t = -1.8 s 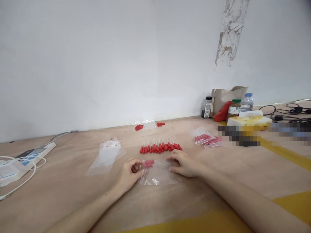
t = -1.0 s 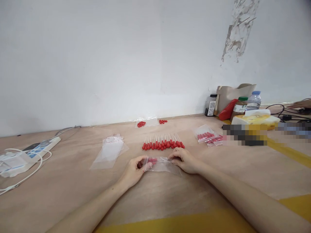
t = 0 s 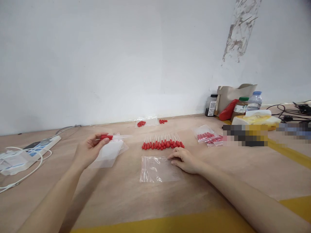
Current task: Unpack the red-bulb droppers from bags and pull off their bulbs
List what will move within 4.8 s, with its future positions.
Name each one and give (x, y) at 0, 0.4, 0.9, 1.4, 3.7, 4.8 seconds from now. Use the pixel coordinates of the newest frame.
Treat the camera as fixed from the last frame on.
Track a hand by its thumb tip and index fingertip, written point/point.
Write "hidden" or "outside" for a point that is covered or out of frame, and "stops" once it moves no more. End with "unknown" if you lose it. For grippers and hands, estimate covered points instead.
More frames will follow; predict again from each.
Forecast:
clear zip bag: (159, 170) (158, 170) (158, 170) (158, 170) (107, 151) (105, 152)
clear zip bag: (205, 134) (205, 134) (205, 134) (205, 134) (202, 133) (153, 170)
red-bulb droppers: (112, 137) (146, 141) (147, 144) (147, 144) (144, 144) (144, 144)
left hand: (111, 138)/(111, 135) (141, 142)/(148, 139) (151, 146)/(155, 142) (155, 149)/(155, 142) (107, 152)/(103, 151) (157, 181)/(158, 156)
right hand: (173, 162)/(168, 160) (173, 162)/(168, 161) (173, 163)/(168, 160) (173, 162)/(168, 160) (205, 134)/(213, 134) (164, 166)/(165, 155)

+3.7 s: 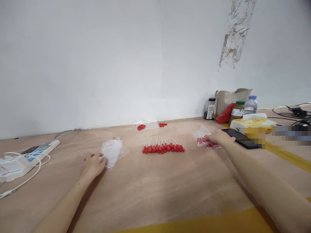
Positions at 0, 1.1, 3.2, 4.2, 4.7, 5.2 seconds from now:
clear zip bag: (202, 136) (155, 173) (149, 184) (150, 174) (152, 173) (152, 173)
left hand: (107, 156)/(103, 155) (158, 185)/(159, 160) (163, 171)/(160, 175) (149, 182)/(154, 164) stops
right hand: (205, 138)/(213, 137) (166, 170)/(166, 159) (164, 179)/(160, 175) (162, 175)/(154, 166) (163, 182)/(160, 170) (163, 180)/(160, 173)

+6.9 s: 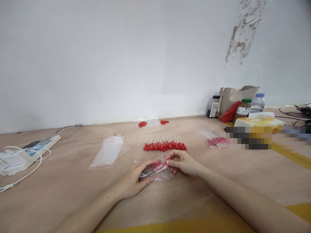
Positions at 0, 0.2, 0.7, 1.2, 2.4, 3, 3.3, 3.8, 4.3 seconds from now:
red-bulb dropper: (165, 164) (172, 158) (178, 133) (174, 142) hidden hidden hidden hidden hidden
pair of red-bulb droppers: hidden hidden hidden hidden hidden hidden (160, 171) (165, 168) (166, 165)
right hand: (165, 162)/(169, 160) (178, 153)/(177, 151) (181, 135)/(178, 133) (176, 143)/(170, 140) (164, 168)/(161, 166) (162, 178)/(163, 166) (165, 179)/(163, 174) (167, 176)/(166, 170) (171, 166)/(172, 159)

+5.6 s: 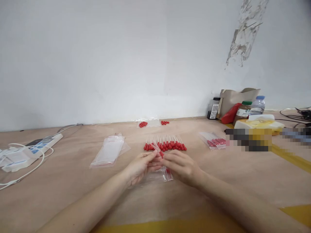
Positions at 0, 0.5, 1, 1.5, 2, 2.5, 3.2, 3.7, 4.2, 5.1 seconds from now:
clear zip bag: (153, 176) (153, 176) (153, 176) (153, 176) (155, 169) (153, 171) (153, 171) (153, 171) (155, 171) (145, 182)
pair of red-bulb droppers: (158, 151) (148, 146) (142, 144) (140, 145) (143, 145) stops
red-bulb dropper: (167, 170) (167, 170) (167, 170) (167, 170) (166, 169) (180, 145) (142, 146) stops
right hand: (167, 165)/(161, 165) (172, 158)/(170, 158) (173, 161)/(172, 162) (172, 162)/(174, 165) (172, 173)/(172, 169) (188, 142)/(189, 142) (172, 159)/(171, 159) (175, 156)/(174, 157) (168, 183)/(160, 170) (209, 134)/(217, 132)

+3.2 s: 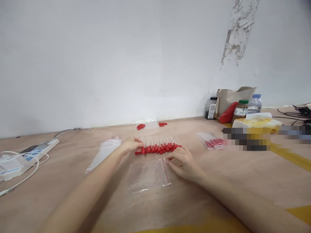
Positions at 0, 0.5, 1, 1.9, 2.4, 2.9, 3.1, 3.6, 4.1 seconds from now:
clear zip bag: (149, 175) (149, 175) (151, 175) (142, 187) (107, 157) (104, 154) (102, 154) (99, 159) (99, 159)
clear zip bag: (211, 141) (211, 141) (211, 141) (209, 141) (209, 140) (187, 147) (169, 154) (159, 182) (160, 179)
left hand: (148, 146)/(144, 146) (147, 144)/(143, 144) (151, 176)/(157, 165) (143, 176)/(140, 171) (104, 152)/(101, 152) (119, 158)/(120, 151) (117, 159)/(119, 152) (151, 193)/(155, 165) (159, 181)/(162, 165)
right hand: (168, 162)/(167, 161) (172, 159)/(171, 160) (165, 187)/(157, 174) (206, 135)/(215, 132) (212, 140)/(225, 140) unknown

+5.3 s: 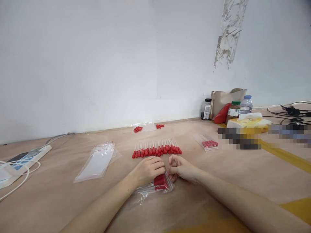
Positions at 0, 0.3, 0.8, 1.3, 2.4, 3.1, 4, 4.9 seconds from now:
pair of red-bulb droppers: hidden hidden hidden hidden hidden (163, 175) (178, 147) (132, 149)
left hand: (164, 170)/(163, 173) (164, 169)/(163, 171) (164, 170)/(161, 172) (165, 171)/(162, 174) (154, 195)/(158, 173) (155, 194)/(159, 174) (153, 198)/(162, 181) (142, 149)/(138, 149)
right hand: (167, 173)/(170, 163) (165, 174)/(166, 174) (164, 173)/(168, 175) (167, 172)/(171, 174) (164, 184)/(162, 176) (163, 182)/(163, 174) (185, 142)/(183, 140) (163, 174)/(159, 172)

